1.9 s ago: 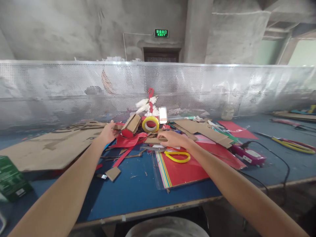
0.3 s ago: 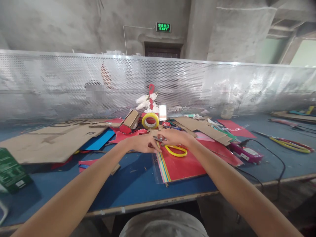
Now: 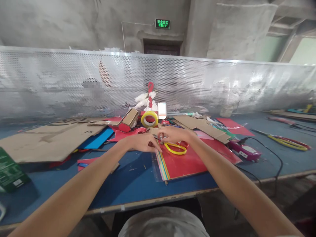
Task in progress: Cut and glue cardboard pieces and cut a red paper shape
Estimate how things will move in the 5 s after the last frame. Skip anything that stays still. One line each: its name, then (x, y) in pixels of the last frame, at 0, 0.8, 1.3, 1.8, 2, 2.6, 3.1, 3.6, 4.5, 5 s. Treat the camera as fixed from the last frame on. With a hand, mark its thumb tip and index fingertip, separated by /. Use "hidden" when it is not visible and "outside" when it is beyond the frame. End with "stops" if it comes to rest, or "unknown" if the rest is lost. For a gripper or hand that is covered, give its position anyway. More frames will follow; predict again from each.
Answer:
left hand: (158, 152)/(162, 153) (154, 143)/(157, 145) (154, 141)/(158, 143) (157, 141)/(157, 142) (157, 141)/(157, 141) (154, 141)/(157, 143) stops

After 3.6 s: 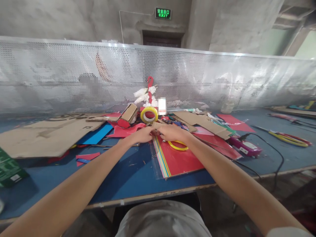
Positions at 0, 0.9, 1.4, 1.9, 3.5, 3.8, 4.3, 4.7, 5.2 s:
right hand: (163, 136)/(162, 138) (164, 135)/(160, 137) (164, 135)/(160, 137) (165, 135)/(159, 138) (163, 137)/(162, 137) (159, 137)/(163, 136) (160, 142)/(162, 136) stops

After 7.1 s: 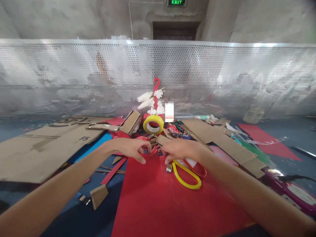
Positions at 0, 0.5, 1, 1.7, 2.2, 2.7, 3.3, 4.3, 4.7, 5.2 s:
red paper sheet: (168, 194) (163, 193) (156, 194) (99, 177) (129, 136) (133, 145) (133, 154) (132, 156) (122, 159) (128, 152)
left hand: (146, 165)/(149, 154) (146, 165)/(148, 158) (148, 164)/(143, 160) (110, 140)/(104, 142) (116, 118)/(117, 122) (122, 126)/(118, 130) (124, 129)/(120, 134) (124, 131)/(120, 135) (126, 134)/(121, 138) (124, 129)/(123, 133)
right hand: (167, 165)/(168, 158) (167, 165)/(169, 159) (167, 165)/(169, 159) (168, 165)/(167, 159) (156, 180)/(153, 186) (157, 189)/(157, 188) (162, 192)/(161, 184) (167, 196)/(163, 195) (166, 193)/(166, 192) (156, 172)/(153, 169)

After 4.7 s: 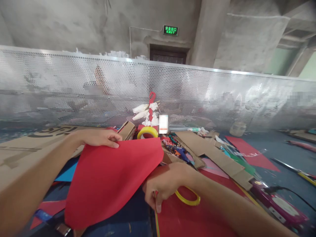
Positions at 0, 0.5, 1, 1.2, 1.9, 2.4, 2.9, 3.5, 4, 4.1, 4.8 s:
red paper sheet: (116, 175) (123, 167) (128, 144) (123, 152) (117, 147) (124, 138) (132, 146) (155, 152) (174, 154) (176, 175) (176, 188)
rectangular cardboard strip: hidden hidden (171, 159) (171, 159) (164, 156) (173, 130) (170, 131) (175, 126) (184, 120) (176, 132) (165, 145)
right hand: (161, 212)/(162, 212) (152, 189)/(148, 185) (161, 136)/(159, 133) (162, 134)/(159, 132) (167, 167)/(166, 154) (173, 126)/(171, 125) (170, 125)/(169, 127) (174, 122)/(171, 117) (178, 116)/(172, 113) (171, 126)/(167, 122) (161, 145)/(154, 138)

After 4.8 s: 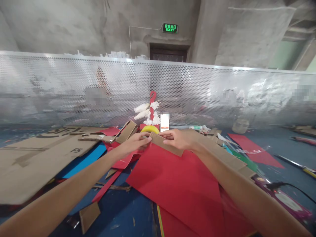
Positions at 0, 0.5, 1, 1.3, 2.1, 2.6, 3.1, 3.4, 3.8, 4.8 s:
red paper sheet: (178, 184) (176, 183) (177, 182) (175, 178) (175, 176) (170, 173) (169, 173) (174, 177) (165, 195) (129, 150)
rectangular cardboard strip: (166, 144) (165, 145) (165, 144) (162, 141) (161, 141) (157, 142) (157, 141) (160, 141) (158, 144) (161, 131)
left hand: (154, 139)/(154, 139) (155, 141)/(155, 140) (154, 141)/(153, 141) (152, 137)/(151, 138) (152, 139)/(151, 138) (151, 142)/(154, 137) (151, 141)/(153, 136) (153, 141)/(156, 135) (150, 141)/(156, 135) (114, 119)/(127, 108)
right hand: (162, 144)/(155, 136) (160, 142)/(155, 136) (161, 140)/(154, 140) (162, 142)/(156, 138) (164, 141)/(157, 140) (167, 142)/(162, 138) (167, 141)/(162, 138) (165, 142)/(160, 138) (154, 143)/(154, 146) (161, 125)/(162, 124)

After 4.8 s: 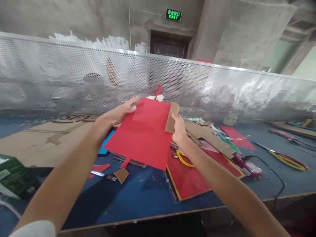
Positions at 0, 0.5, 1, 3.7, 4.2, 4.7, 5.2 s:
red paper sheet: (143, 133) (126, 144) (138, 138) (144, 137) stops
rectangular cardboard strip: (172, 118) (165, 132) (157, 147) (155, 154) stops
left hand: (137, 107)/(142, 99) (132, 123)/(139, 111) (158, 154)/(167, 146) (132, 152)/(143, 154) (133, 170)/(142, 162) (125, 187)/(131, 182) (123, 155)/(124, 158)

